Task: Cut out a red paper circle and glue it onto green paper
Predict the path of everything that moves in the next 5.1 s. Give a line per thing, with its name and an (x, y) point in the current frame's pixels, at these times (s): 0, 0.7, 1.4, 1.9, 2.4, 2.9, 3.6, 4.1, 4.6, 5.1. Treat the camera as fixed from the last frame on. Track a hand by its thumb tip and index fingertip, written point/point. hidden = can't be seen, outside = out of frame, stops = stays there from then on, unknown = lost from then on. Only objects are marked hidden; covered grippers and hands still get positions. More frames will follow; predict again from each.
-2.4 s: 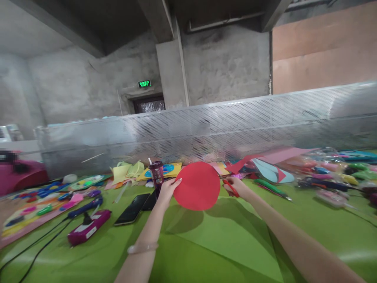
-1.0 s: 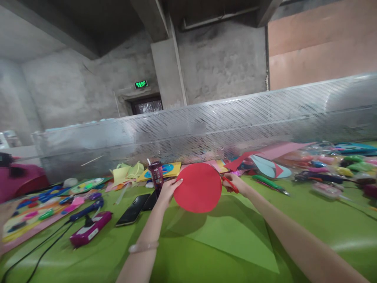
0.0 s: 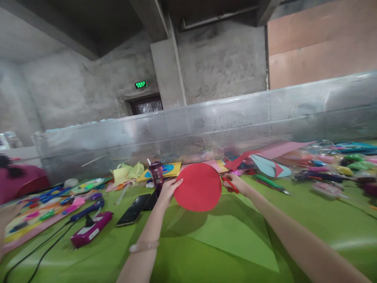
red paper circle: (198, 187) (198, 187) (198, 187) (197, 188) (197, 190) (197, 190) (201, 199) (188, 178) (185, 176) (197, 196)
red-handled scissors: (229, 182) (229, 181) (228, 182) (228, 182) (229, 183) (230, 182) (227, 177) (235, 170) (229, 175) (223, 177)
left hand: (183, 179)/(185, 178) (184, 180)/(185, 177) (183, 179)/(185, 177) (183, 180)/(184, 178) (184, 180)/(185, 179) (185, 180)/(185, 179) (187, 182)/(188, 180) (172, 174)/(172, 171) (172, 175)/(172, 170) (186, 185)/(185, 187)
right hand: (224, 184)/(226, 183) (223, 183)/(226, 183) (220, 183)/(223, 184) (223, 184)/(226, 185) (225, 185)/(229, 185) (224, 183)/(227, 183) (219, 176)/(222, 179) (232, 170)/(231, 169) (223, 171)/(220, 173) (218, 169)/(217, 179)

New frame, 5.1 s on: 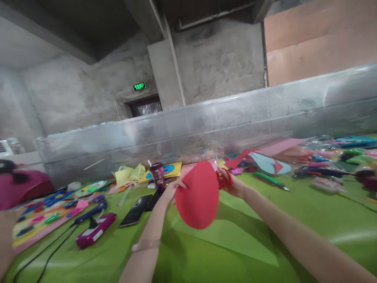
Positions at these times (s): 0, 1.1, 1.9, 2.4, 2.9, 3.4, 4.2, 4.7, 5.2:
red paper circle: (198, 195) (195, 177) (194, 178) (195, 177) (195, 177) (195, 177) (193, 177) (192, 178) (195, 180)
left hand: (186, 185)/(185, 186) (180, 176)/(180, 173) stops
right hand: (217, 168)/(217, 178) (220, 167)/(220, 170) (220, 180)/(221, 179) (219, 179)/(221, 179) (219, 180)/(221, 179) (217, 179)/(222, 179) (217, 180)/(222, 180) (216, 175)/(217, 180) (218, 180)/(222, 180)

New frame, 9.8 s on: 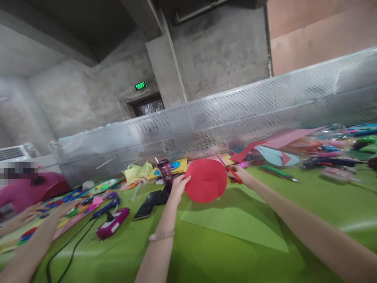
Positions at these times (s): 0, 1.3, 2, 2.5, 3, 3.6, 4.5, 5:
red paper circle: (206, 180) (202, 202) (203, 201) (201, 195) (198, 183) stops
left hand: (192, 176)/(192, 176) (157, 179)/(156, 175) (195, 195)/(191, 186) (191, 184)/(191, 180) (184, 173)/(183, 172) (186, 174)/(185, 171) stops

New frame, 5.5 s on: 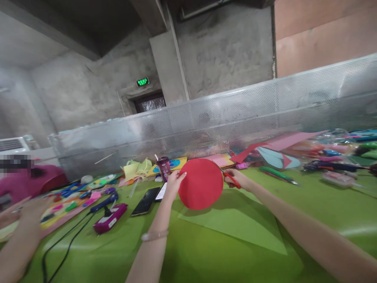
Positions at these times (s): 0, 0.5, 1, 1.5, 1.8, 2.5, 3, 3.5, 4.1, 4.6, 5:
red paper circle: (201, 184) (201, 184) (200, 184) (198, 184) (198, 184) (199, 185) (199, 185) (208, 199) (210, 176) (199, 174) (199, 172)
red-handled scissors: (230, 178) (229, 178) (229, 178) (229, 179) (229, 178) (229, 179) (230, 178) (227, 171) (234, 166) (230, 170) (229, 173)
left hand: (186, 172)/(186, 171) (186, 172)/(186, 171) (185, 172)/(185, 168) (184, 171)/(184, 169) (184, 172)/(184, 169) (185, 172)/(186, 168) (186, 172)/(186, 169) (197, 181)/(198, 178) (191, 176)/(190, 175) (180, 169)/(180, 168) (180, 169)/(179, 168)
right hand: (221, 177)/(220, 178) (224, 180)/(224, 179) (223, 181)/(225, 180) (224, 181)/(227, 180) (223, 180)/(228, 179) (223, 180)/(226, 180) (221, 178)/(226, 177) (218, 172)/(218, 175) (225, 166)/(229, 166) (222, 171)/(227, 173) (225, 176)/(227, 176)

